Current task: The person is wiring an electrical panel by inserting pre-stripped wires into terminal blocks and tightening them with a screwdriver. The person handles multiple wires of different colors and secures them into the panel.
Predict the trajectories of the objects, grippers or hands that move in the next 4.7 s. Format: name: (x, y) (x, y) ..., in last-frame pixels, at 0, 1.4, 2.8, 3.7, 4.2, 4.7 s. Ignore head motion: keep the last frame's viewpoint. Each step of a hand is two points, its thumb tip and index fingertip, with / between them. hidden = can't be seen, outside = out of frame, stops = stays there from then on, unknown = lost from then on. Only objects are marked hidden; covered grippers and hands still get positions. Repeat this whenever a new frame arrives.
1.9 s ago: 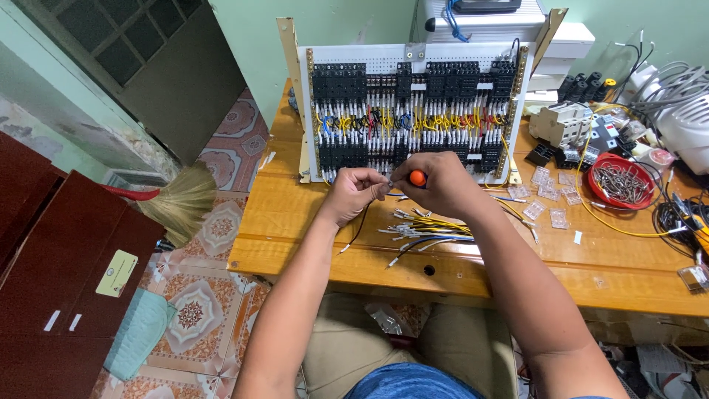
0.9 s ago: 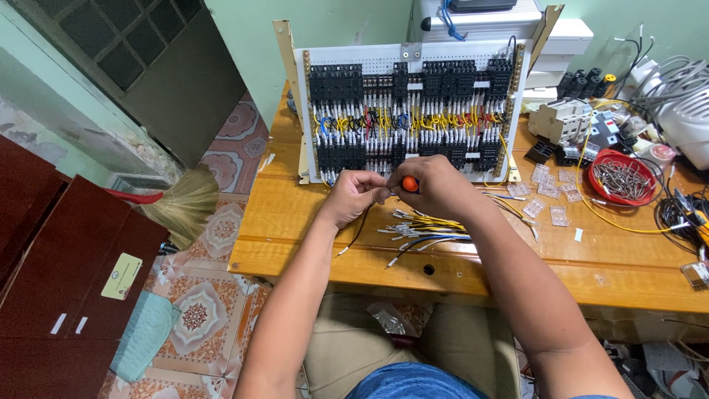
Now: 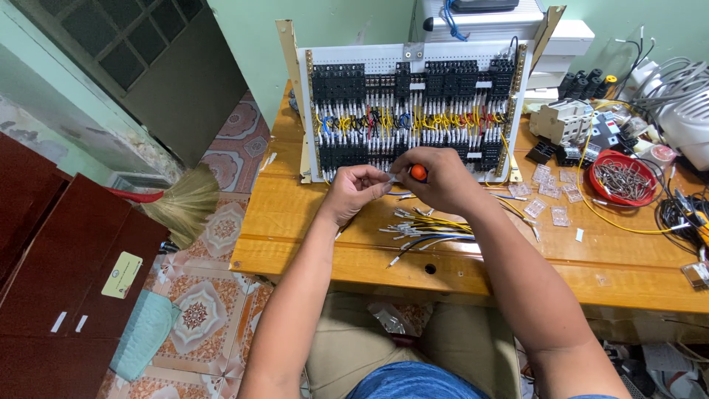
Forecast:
orange and blue screwdriver: (418, 172) (417, 173) (385, 186) hidden hidden hidden
short black wire with white ends: (366, 199) (366, 193) (334, 232) (337, 230) stops
left hand: (395, 187)/(392, 176) (391, 188)/(388, 184) (335, 189)/(332, 192) (332, 194)/(336, 194) stops
right hand: (401, 176)/(395, 171) (403, 179)/(399, 174) (367, 189)/(382, 184) (327, 210)/(324, 211) (300, 210)/(296, 207) (310, 196)/(305, 197)

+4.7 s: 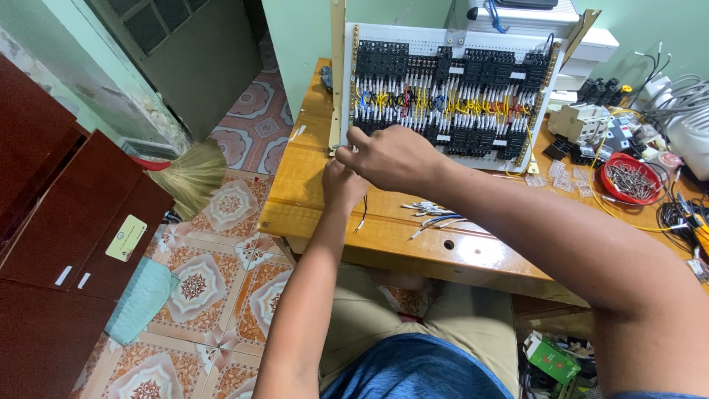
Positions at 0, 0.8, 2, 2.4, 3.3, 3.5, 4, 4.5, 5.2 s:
right hand: (358, 156)/(351, 157) (356, 161)/(352, 162) (357, 164)/(351, 164) (392, 137)/(379, 117) (398, 147)/(389, 136) (398, 146)/(388, 136) (399, 148)/(388, 139) (390, 153)/(378, 146) (372, 165)/(359, 162)

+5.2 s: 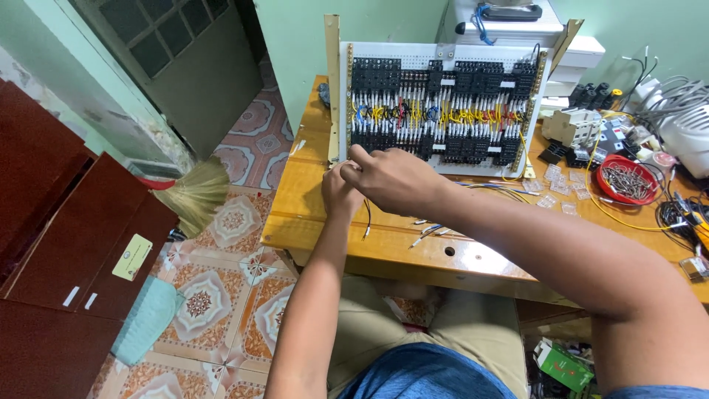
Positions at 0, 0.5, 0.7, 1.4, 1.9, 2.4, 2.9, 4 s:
orange and blue screwdriver: hidden hidden hidden hidden hidden (402, 142) (450, 142) (434, 165)
short black wire with white ends: (369, 211) (369, 211) (370, 209) (369, 211) (369, 210) (388, 197) (392, 185) (399, 175)
left hand: (360, 174)/(360, 179) (360, 172)/(357, 179) (360, 170)/(360, 176) (356, 174)/(361, 178) (360, 174)/(360, 183) (376, 179)/(376, 174) (382, 182)/(382, 174) (388, 179)/(383, 174)
right hand: (368, 176)/(356, 174) (372, 173)/(362, 165) (371, 172)/(359, 163) (365, 171)/(354, 160) (368, 174)/(366, 171) (389, 150)/(398, 151) (435, 154)/(434, 144) (428, 175)/(425, 164)

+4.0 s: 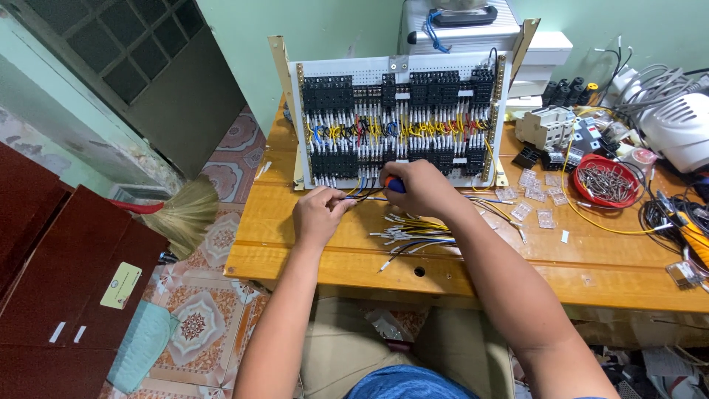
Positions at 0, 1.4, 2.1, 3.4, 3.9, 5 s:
orange and blue screwdriver: (394, 184) (400, 171) (398, 172) (395, 174) (390, 175) (428, 146)
left hand: (351, 200)/(345, 195) (382, 189)/(380, 187) (387, 190)/(383, 188) (385, 191)/(384, 188) (383, 190)/(380, 187) (380, 189)/(375, 194)
right hand: (389, 196)/(385, 184) (389, 179)/(388, 167) (387, 183)/(385, 171) (386, 185)/(381, 173) (384, 183)/(380, 169) (410, 151)/(413, 133)

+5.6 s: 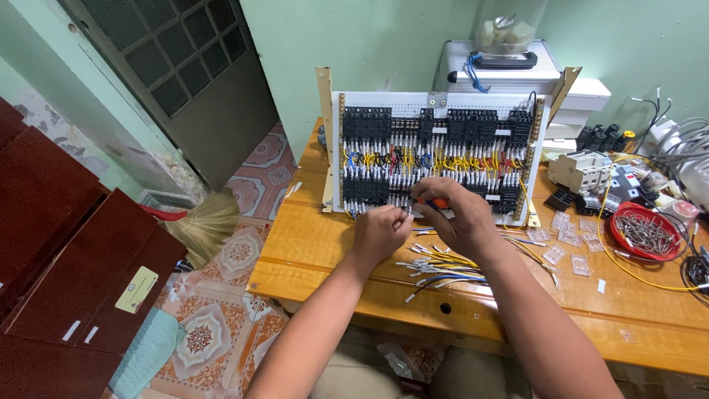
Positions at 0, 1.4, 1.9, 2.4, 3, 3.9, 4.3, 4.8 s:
orange and blue screwdriver: (439, 203) (441, 206) (433, 209) hidden hidden (420, 211) stops
right hand: (415, 205)/(423, 199) (418, 205)/(421, 203) (411, 209)/(416, 207) (402, 223)/(407, 221) (399, 230)/(399, 227) (413, 221)/(407, 217) (407, 226)/(404, 216) (410, 223)/(397, 214)

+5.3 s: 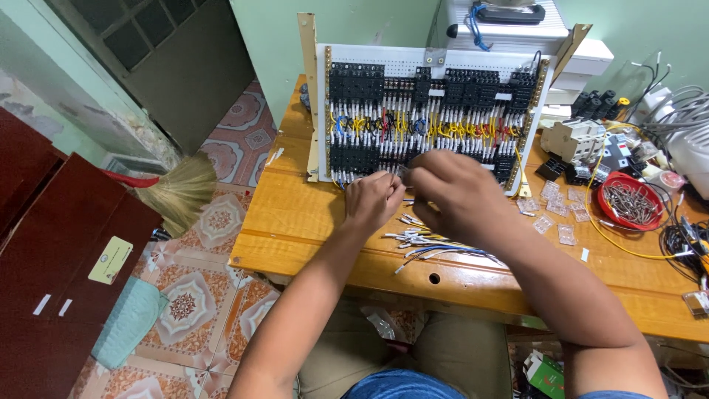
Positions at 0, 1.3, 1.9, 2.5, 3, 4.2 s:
right hand: (408, 194)/(419, 192) (442, 175)/(442, 175) (437, 179)/(441, 179) (429, 183)/(437, 184) (428, 183)/(438, 183) (412, 181)/(426, 181)

